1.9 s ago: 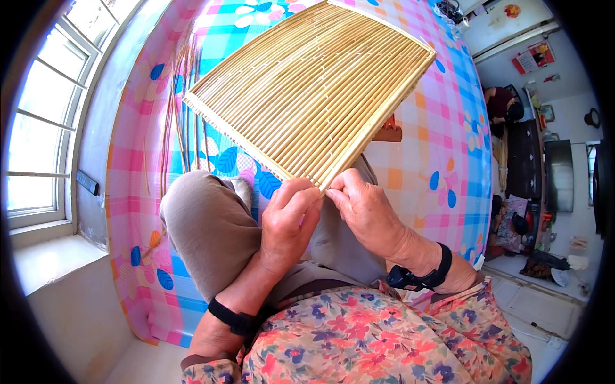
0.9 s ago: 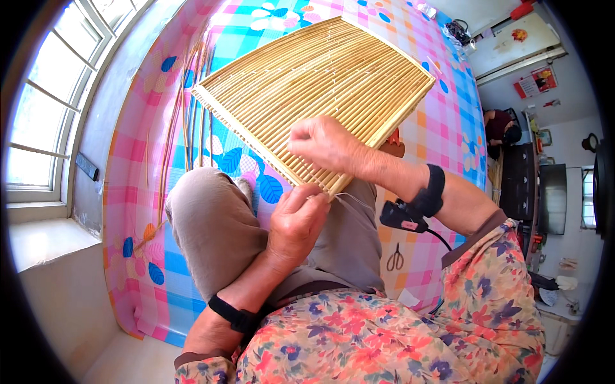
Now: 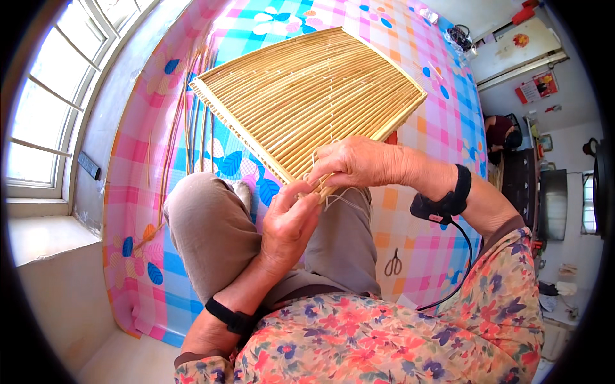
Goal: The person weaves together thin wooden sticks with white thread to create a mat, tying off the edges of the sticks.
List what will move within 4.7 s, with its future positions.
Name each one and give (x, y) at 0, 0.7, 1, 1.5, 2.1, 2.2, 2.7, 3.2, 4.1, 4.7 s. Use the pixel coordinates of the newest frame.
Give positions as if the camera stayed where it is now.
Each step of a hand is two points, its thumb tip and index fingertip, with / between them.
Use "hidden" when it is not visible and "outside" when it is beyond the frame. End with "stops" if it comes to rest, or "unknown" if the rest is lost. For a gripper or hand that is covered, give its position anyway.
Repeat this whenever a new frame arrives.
woven wooden stick mat: (311, 101) (299, 101) (310, 100) (308, 98) (293, 102) (285, 99) (320, 96) (310, 93) (341, 113) (362, 164)
needle with white thread: (332, 195) (323, 136) (328, 132) (318, 124) (308, 109) (304, 102) (254, 79) (345, 118) (369, 143) (405, 230)
left hand: (316, 210)/(317, 198) (309, 205)/(312, 197) (313, 206)/(316, 196) (312, 206)/(315, 196) (308, 203)/(311, 191) (308, 201)/(312, 187) (308, 207)/(314, 195) (303, 201)/(311, 188) (286, 143)/(297, 141) (317, 194)/(317, 182)
right hand: (328, 186)/(316, 183) (343, 73)/(333, 65) (328, 188)/(321, 185) (318, 152)/(321, 148) (308, 70)/(303, 77) (305, 62)/(297, 67) (238, 77)/(239, 85) (372, 115)/(377, 122) (399, 148)/(396, 153) (451, 229)/(441, 213)

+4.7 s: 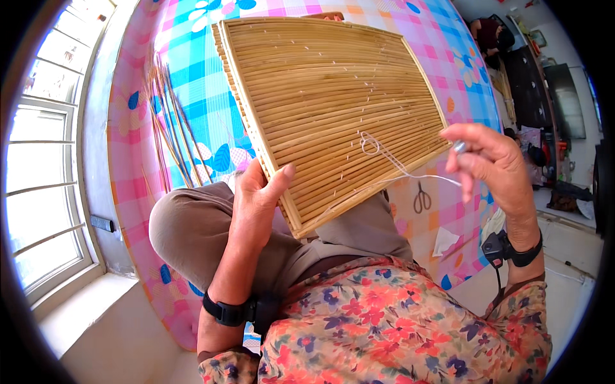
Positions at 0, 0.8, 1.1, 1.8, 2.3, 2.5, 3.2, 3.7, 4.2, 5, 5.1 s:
woven wooden stick mat: (332, 113) (334, 127) (332, 128) (334, 128) (335, 127) (337, 127) (342, 114) (344, 117) (349, 115) (357, 122) (357, 122)
needle with white thread: (404, 173) (390, 162) (390, 163) (392, 163) (393, 164) (393, 163) (389, 160) (396, 164) (399, 173) (409, 170) (408, 170)
left hand: (291, 163)/(293, 150) (306, 179)/(298, 158) (307, 180)/(298, 159) (306, 178)/(297, 162) (307, 176)/(299, 162) (308, 174)/(301, 159) (274, 174)/(267, 145) (307, 193)/(318, 172) (315, 186)/(329, 165) (320, 192)/(333, 180) (320, 192)/(333, 180)
right hand: (458, 159)/(441, 142) (360, 235)/(347, 227) (361, 235)/(352, 230) (365, 236)/(351, 230) (365, 237)/(356, 230) (366, 236)/(361, 231) (370, 219)/(359, 214) (399, 212)/(380, 206) (415, 220)/(399, 210) (403, 237)/(386, 227) (402, 237)/(383, 228)

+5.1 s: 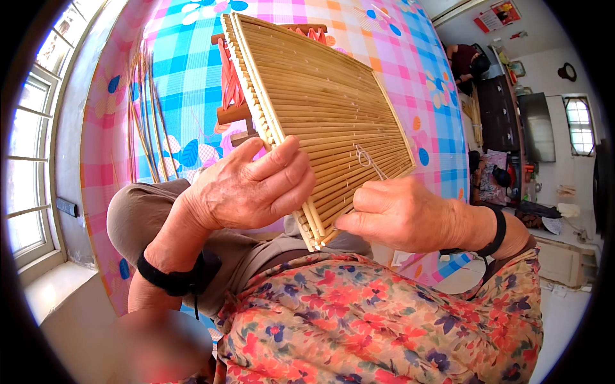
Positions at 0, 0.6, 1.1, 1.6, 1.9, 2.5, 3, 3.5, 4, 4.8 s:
needle with white thread: (373, 167) (373, 172) (364, 172) (365, 182) (369, 182) (373, 184) (374, 184) (371, 182) (372, 175) (371, 185)
left hand: (285, 186)/(300, 173) (286, 187)/(304, 176) (288, 186)/(307, 168) (291, 186)/(305, 167) (291, 187)/(306, 170) (295, 188)/(310, 170) (295, 189)/(308, 171) (295, 191)/(307, 173) (296, 187)/(311, 164) (308, 189)/(327, 171)
right hand: (366, 232)/(348, 222) (366, 240)/(362, 231) (361, 233)/(355, 226) (382, 234)/(365, 214) (393, 227)/(374, 213) (391, 230)/(376, 218) (387, 232)/(372, 216) (376, 235)/(364, 224) (378, 223)/(376, 217) (390, 227)/(373, 214)

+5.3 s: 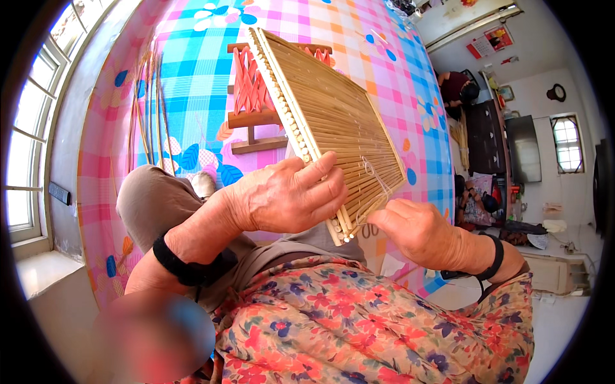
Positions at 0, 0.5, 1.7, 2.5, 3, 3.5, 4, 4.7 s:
woven wooden stick mat: (336, 130) (337, 129) (420, 78) (386, 20) (322, 112) (313, 112) (316, 118) (322, 123)
needle with white thread: (377, 188) (377, 184) (478, 68) outside (239, 110) (222, 129) (209, 159) (346, 132)
left hand: (316, 201)/(338, 188) (319, 200)/(335, 184) (327, 48)/(322, 18) (223, 36)/(241, 49) (246, 136)/(252, 136) (239, 147)/(248, 145) (238, 153)/(246, 146) (282, 142)/(270, 116)
right hand: (389, 234)/(382, 226) (379, 232)/(379, 226) (430, 134)/(448, 106) (348, 95)/(353, 79) (256, 130)/(253, 118) (237, 144)/(231, 134) (238, 183)/(234, 177) (432, 108)/(430, 115)

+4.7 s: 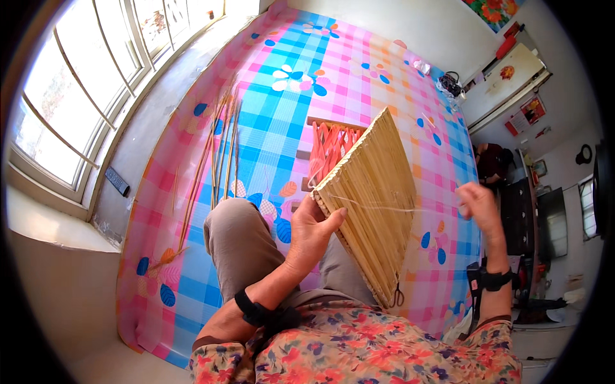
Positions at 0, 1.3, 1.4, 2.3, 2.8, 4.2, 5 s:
woven wooden stick mat: (375, 200) (370, 207) (370, 207) (370, 210) (369, 207) (501, 173) (374, 182)
needle with white thread: (389, 208) (331, 198) (331, 198) (338, 199) (413, 157) hidden hidden
left hand: (343, 210)/(337, 187) (340, 214)/(319, 181) (339, 214)/(315, 181) (337, 212)/(308, 178) (325, 209)/(303, 181) (486, 244)/(547, 214) (337, 275)/(359, 247)
right hand: (460, 192)/(458, 198) (339, 202)/(345, 198) (338, 205)/(344, 201) (349, 189)/(347, 194) (523, 117)/(514, 113) (529, 199)/(511, 165) (393, 227)/(381, 215)

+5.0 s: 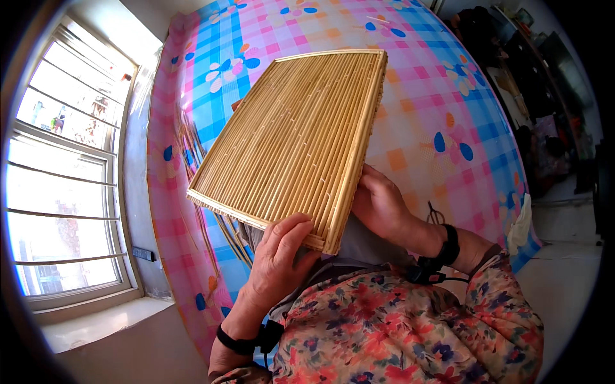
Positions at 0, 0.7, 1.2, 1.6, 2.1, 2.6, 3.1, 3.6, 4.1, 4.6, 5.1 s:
woven wooden stick mat: (298, 139) (285, 154) (284, 160) (286, 151) (304, 101) (297, 93) (294, 100) (298, 101) (293, 104) outside (288, 99)
needle with white thread: hidden hidden hidden (362, 227) (370, 165) (390, 157) (370, 175) (354, 189) (380, 199) (291, 113) (279, 202)
left hand: (312, 251)/(309, 220) (312, 257)/(316, 246) (320, 255)/(323, 245) (325, 249)/(329, 237) (326, 158)/(352, 128) (315, 147)/(324, 101) (312, 160)/(317, 136) (318, 167)/(316, 133) (292, 165)/(294, 146) (215, 67)/(191, 51) (220, 166)/(216, 150)
right hand: (361, 167)/(339, 162) (339, 250)/(326, 245) (350, 263)/(333, 258) (356, 262)/(343, 258) (383, 181)/(382, 174) (402, 163)/(401, 177) (335, 233)/(348, 231) (351, 241)/(360, 240) (394, 238)/(398, 237) (436, 178)/(437, 179) (387, 229)/(390, 234)

